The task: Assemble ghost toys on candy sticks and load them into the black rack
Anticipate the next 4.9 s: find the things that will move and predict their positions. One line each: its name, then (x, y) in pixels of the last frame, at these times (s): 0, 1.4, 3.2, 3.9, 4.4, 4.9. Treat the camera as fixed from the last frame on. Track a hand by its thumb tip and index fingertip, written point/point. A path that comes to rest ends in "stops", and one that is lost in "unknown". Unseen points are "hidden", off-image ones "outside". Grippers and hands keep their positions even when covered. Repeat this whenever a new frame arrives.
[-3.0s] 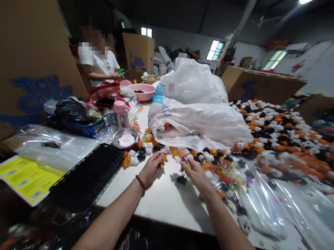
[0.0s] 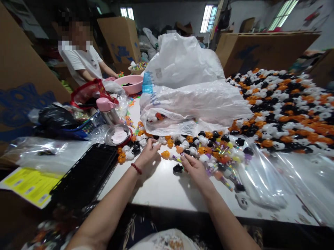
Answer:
black ghost toy: hidden (156, 142) (153, 146) (158, 151) hidden hidden
candy stick with orange collar: hidden hidden hidden (166, 148) (176, 142) (166, 147)
right hand: (181, 158)/(177, 157) (201, 148)/(202, 144) unknown

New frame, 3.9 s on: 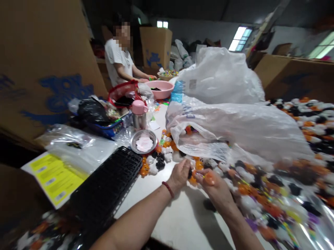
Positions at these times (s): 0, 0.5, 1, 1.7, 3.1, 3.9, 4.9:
candy stick with orange collar: (204, 174) (215, 168) (202, 171) (201, 176) (197, 178) (206, 180) (205, 184)
white ghost toy: hidden hidden (185, 160) (191, 163) (191, 168) (192, 170) (194, 175)
left hand: (188, 160)/(191, 170) (181, 156)/(183, 159) (190, 159)/(187, 157) (196, 165)/(193, 169) (196, 165)/(192, 175) (196, 162)/(195, 171) (198, 165)/(196, 175)
right hand: (195, 174)/(196, 175) (209, 168)/(210, 165) (199, 174)/(198, 163) (201, 179)/(196, 174) (194, 180)/(196, 184) (206, 177)/(206, 183) (204, 184)/(203, 184)

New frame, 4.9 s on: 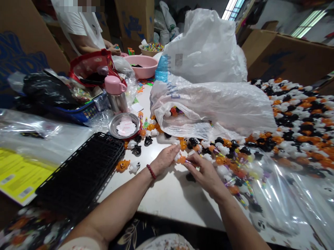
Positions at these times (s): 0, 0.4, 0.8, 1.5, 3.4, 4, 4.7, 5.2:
black ghost toy: hidden hidden hidden hidden hidden (172, 153) (174, 160) hidden
candy stick with white collar: hidden hidden hidden hidden (179, 138) (183, 150) (182, 158) hidden
candy stick with orange collar: hidden hidden hidden hidden (145, 137) (145, 137) (145, 137) (153, 144)
right hand: (186, 162)/(185, 163) (186, 161)/(184, 162) (180, 160)/(179, 162) (181, 159)/(181, 162) (182, 131)/(187, 129) (180, 149)/(186, 147) (179, 158)/(182, 158) (208, 143)/(209, 139)

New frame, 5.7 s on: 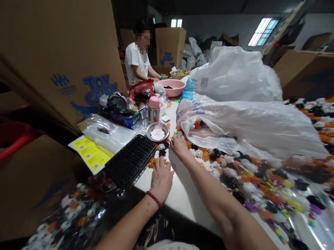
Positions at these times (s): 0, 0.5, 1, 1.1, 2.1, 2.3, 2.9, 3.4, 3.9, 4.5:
white ghost toy: (171, 168) (177, 170) (187, 177) (189, 180) (241, 204) (237, 195) (217, 206) (215, 207) (204, 196) hidden
candy stick with orange collar: (189, 155) (200, 165) (218, 203) (217, 204) (289, 213) (283, 225) (251, 217) (239, 220) (220, 202) hidden
left hand: (172, 170)/(171, 164) (181, 171)/(182, 167) (184, 170)/(187, 170) (187, 172)/(190, 173) (234, 211)/(235, 200) (240, 212)/(247, 202) (220, 189)/(218, 198) (219, 191)/(217, 203) (201, 180)/(201, 188) (179, 170)/(182, 165)
right hand: (172, 142)/(172, 142) (194, 161)/(197, 164) (210, 199)/(210, 199) (209, 200)/(209, 202) (287, 217)/(277, 213) (282, 229)/(274, 224) (248, 217)/(240, 207) (234, 216)/(229, 213) (224, 201)/(219, 202) (173, 149)/(166, 144)

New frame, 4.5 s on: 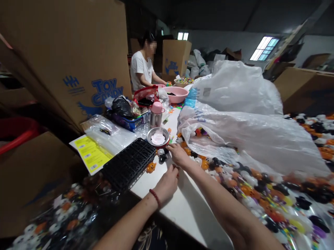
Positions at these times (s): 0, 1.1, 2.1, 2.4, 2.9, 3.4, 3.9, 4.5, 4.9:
orange pumpkin toy: hidden (166, 166) (189, 187) (190, 190) (185, 188) hidden hidden hidden hidden
candy stick with green collar: hidden (178, 148) (196, 194) (198, 194) (195, 195) (226, 174) hidden hidden hidden
candy stick with black collar: hidden (184, 152) (210, 208) (213, 205) (207, 201) (236, 188) (200, 182) (202, 179) (206, 183)
black ghost toy: (162, 158) (162, 158) (162, 158) (162, 158) (162, 158) (162, 158) (182, 158) (192, 170) (193, 169)
left hand: (177, 177)/(181, 172) (172, 165)/(171, 163) (189, 178)/(187, 183) (191, 181)/(189, 185) (193, 184)/(186, 189) (183, 163)/(181, 161) (180, 161)/(181, 159) (186, 170)/(189, 163) (198, 172)/(198, 168)
right hand: (173, 154)/(165, 149) (179, 153)/(179, 154) (199, 200)/(197, 199) (201, 199)/(199, 200) (195, 195)/(198, 203) (225, 179)/(230, 176) (196, 187)/(195, 183) (204, 185)/(203, 173) (210, 188)/(206, 178)

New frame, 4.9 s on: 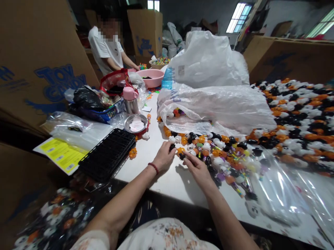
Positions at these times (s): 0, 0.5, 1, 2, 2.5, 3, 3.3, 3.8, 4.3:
candy stick with black collar: (182, 156) (176, 163) (177, 173) hidden hidden hidden hidden hidden hidden
black ghost toy: (172, 147) (167, 164) hidden hidden hidden hidden hidden hidden hidden
orange pumpkin toy: (133, 153) (133, 153) (133, 153) (144, 153) (142, 155) (163, 167) (169, 163) (173, 166) (173, 172)
candy stick with orange collar: (149, 119) (149, 119) (149, 119) (152, 121) (153, 122) (174, 164) (181, 168) (180, 170) (178, 174)
left hand: (176, 149)/(176, 146) (169, 156)/(171, 160) (170, 161)/(172, 170) (143, 159)/(150, 154) (147, 154)/(144, 151) (162, 156)/(164, 163) (168, 158)/(168, 157) (172, 161)/(171, 162) (175, 166)/(173, 172)
right hand: (185, 159)/(183, 152) (179, 165)/(176, 162) (170, 172)/(173, 177) unknown

